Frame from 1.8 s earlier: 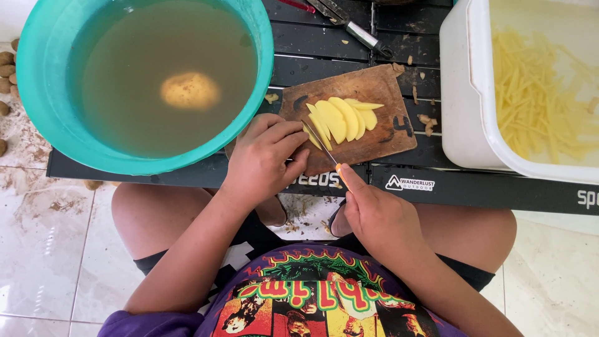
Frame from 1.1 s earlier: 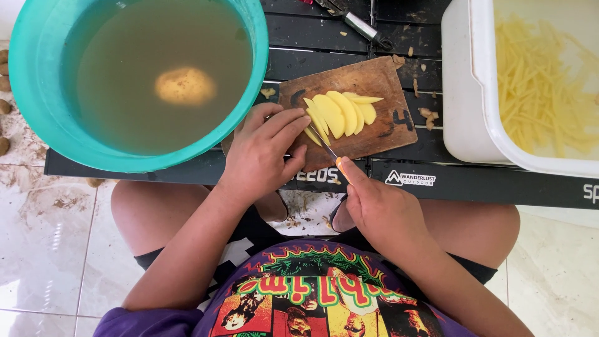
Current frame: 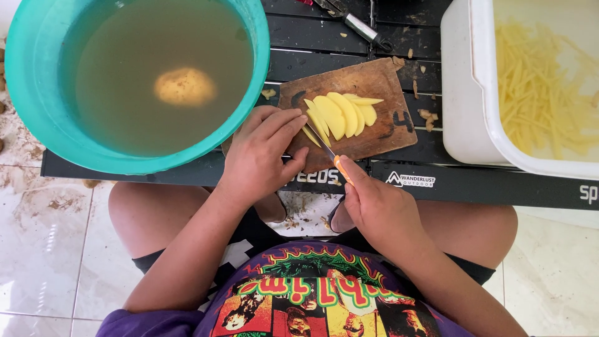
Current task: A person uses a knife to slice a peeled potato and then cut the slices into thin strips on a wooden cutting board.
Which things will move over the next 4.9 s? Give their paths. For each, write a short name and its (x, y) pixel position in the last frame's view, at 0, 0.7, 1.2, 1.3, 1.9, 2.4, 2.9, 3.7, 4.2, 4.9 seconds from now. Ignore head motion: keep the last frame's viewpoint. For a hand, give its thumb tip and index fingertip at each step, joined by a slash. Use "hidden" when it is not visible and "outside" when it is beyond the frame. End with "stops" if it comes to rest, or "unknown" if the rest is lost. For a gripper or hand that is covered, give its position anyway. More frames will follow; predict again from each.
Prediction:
orange-handled knife: (335, 158) (334, 158) (334, 160) (335, 160) (327, 165) (351, 163) (352, 166) (407, 136) (358, 158) (337, 158)
tapered potato strips: (312, 134) (312, 134) (312, 135) (313, 135) (312, 132) (310, 134) (310, 141) (373, 99) (376, 94) (376, 94)
left hand: (306, 143)/(306, 119) (304, 143)/(306, 119) (306, 143)/(304, 121) (305, 143)/(305, 125) (310, 152)/(306, 129) (307, 146)/(300, 139) (304, 143)/(305, 139) (319, 173)/(323, 132) (314, 167)/(311, 138) (307, 163)/(311, 122)
right hand: (349, 189)/(344, 158) (348, 189)/(341, 159) (347, 190)/(340, 160) (348, 190)/(343, 159) (346, 197)/(332, 169) (370, 190)/(366, 164) (376, 178)/(361, 167) (419, 164)/(422, 145) (368, 189)/(371, 163) (349, 189)/(341, 162)

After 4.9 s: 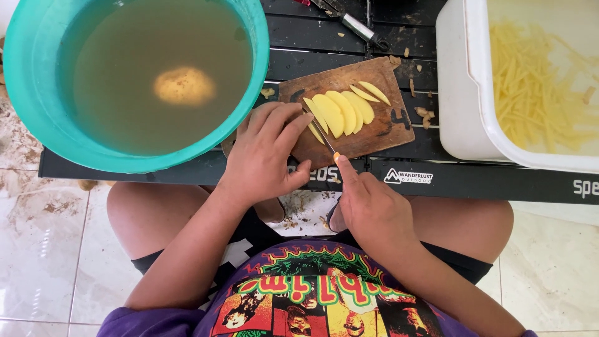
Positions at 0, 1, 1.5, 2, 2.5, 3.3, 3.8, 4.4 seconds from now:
orange-handled knife: (336, 155) (337, 155) (333, 166) (346, 163) (350, 161) (374, 152) (409, 126) (359, 153)
long potato strips: (314, 131) (315, 130) (318, 135) (315, 132) (316, 139) (326, 127) (373, 89) (374, 92)
left hand: (307, 161)/(310, 120) (311, 165)/(312, 132) (314, 163)/(308, 127) (313, 158)/(301, 125) (312, 165)/(312, 138) (309, 160)/(305, 134) (316, 171)/(314, 124) (317, 167)/(310, 124)
right hand: (348, 186)/(340, 160) (345, 187)/(345, 153) (348, 197)/(336, 172) (361, 197)/(360, 167) (369, 186)/(366, 159) (406, 165)/(391, 154) (425, 161)/(428, 137) (379, 183)/(379, 162)

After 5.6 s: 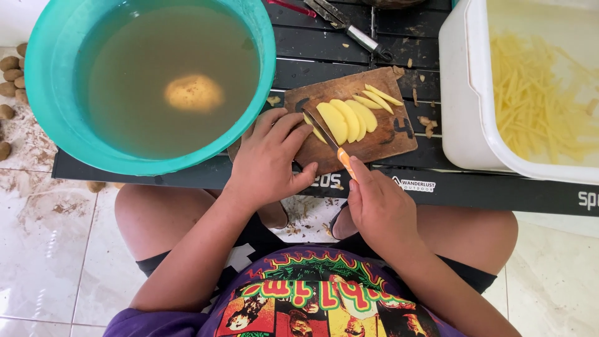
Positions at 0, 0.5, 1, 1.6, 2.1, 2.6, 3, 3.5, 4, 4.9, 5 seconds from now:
orange-handled knife: (340, 150) (335, 154) (336, 151) (329, 158) (328, 162) (338, 166) (337, 167) (337, 175) (365, 164) (421, 139) (419, 138)
narrow potato strips: (314, 129) (314, 130) (314, 128) (313, 127) (312, 131) (314, 140) (309, 143) (315, 148) (309, 143) (380, 98) (378, 105)
left hand: (316, 162)/(311, 128) (314, 163)/(311, 114) (316, 163)/(312, 117) (317, 164)/(307, 131) (320, 169)/(311, 131) (313, 160)/(306, 129) (316, 159)/(307, 139) (321, 168)/(313, 126) (316, 160)/(302, 154) (320, 172)/(318, 124) (320, 170)/(316, 121)
right hand: (355, 182)/(354, 159) (348, 188)/(340, 161) (351, 184)/(341, 155) (340, 206)/(336, 166) (347, 193)/(333, 168) (354, 198)/(348, 174) (353, 200)/(348, 175) (358, 204)/(349, 180) (396, 174)/(384, 161) (445, 166)/(445, 149) (439, 167)/(441, 149)

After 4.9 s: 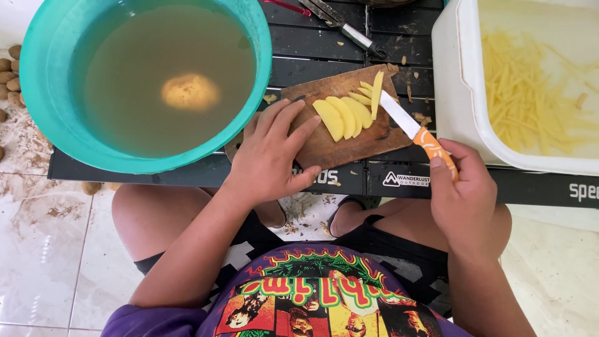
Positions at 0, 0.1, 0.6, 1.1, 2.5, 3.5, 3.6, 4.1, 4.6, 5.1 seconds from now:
orange-handled knife: (417, 134) (415, 133) (403, 148) (388, 157) (352, 163) (347, 150) (347, 150) (347, 158) (365, 185) (378, 191)
half-moon potato slice: (329, 120) (329, 120) (332, 121) (332, 124) (324, 135) stops
left hand: (319, 168)/(316, 120) (318, 166)/(313, 118) (324, 124)/(330, 105) (318, 128)/(317, 119) (325, 151)/(314, 130) stops
right hand: (441, 160)/(440, 144) (435, 162)/(436, 143) (424, 172)/(428, 154) (409, 180)/(413, 164) (363, 195)/(365, 171) (361, 183)/(353, 156) (362, 182)/(353, 155) (368, 196)/(357, 163) (383, 224)/(377, 191) (394, 223)/(398, 194)

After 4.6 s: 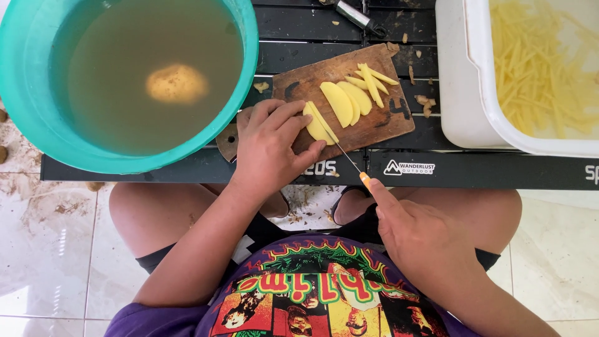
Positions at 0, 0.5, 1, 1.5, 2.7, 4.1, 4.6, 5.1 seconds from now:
orange-handled knife: (362, 174) (378, 180) (350, 154) (341, 148) (334, 144) (359, 163) (341, 156) (337, 154)
right hand: (382, 215)/(375, 180) (395, 212)/(399, 182) (366, 189)/(363, 160) (358, 183)/(352, 157) (349, 185)/(343, 153) (374, 199)/(377, 169) (356, 190)/(348, 160) (353, 190)/(342, 159)

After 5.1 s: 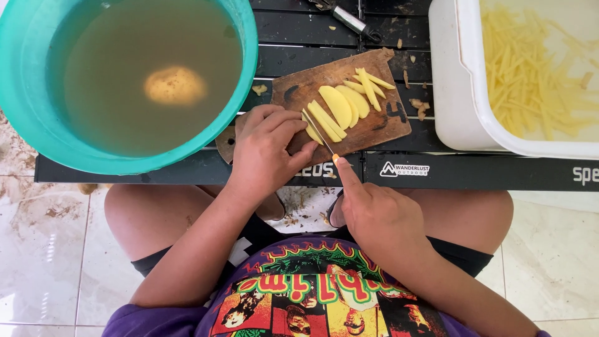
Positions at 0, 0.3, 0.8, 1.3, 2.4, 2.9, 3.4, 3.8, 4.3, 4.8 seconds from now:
orange-handled knife: (335, 156) (334, 156) (336, 157) (338, 157) (338, 158) (335, 158) (335, 156) (335, 155) (343, 168) (333, 163)
right hand: (350, 192)/(340, 162) (348, 193)/(338, 161) (345, 191)/(346, 158) (349, 190)/(346, 161) (349, 193)/(346, 161) (347, 193)/(342, 160) (345, 188)/(345, 155) (344, 187)/(342, 156) (358, 201)/(354, 171) (355, 193)/(340, 169)

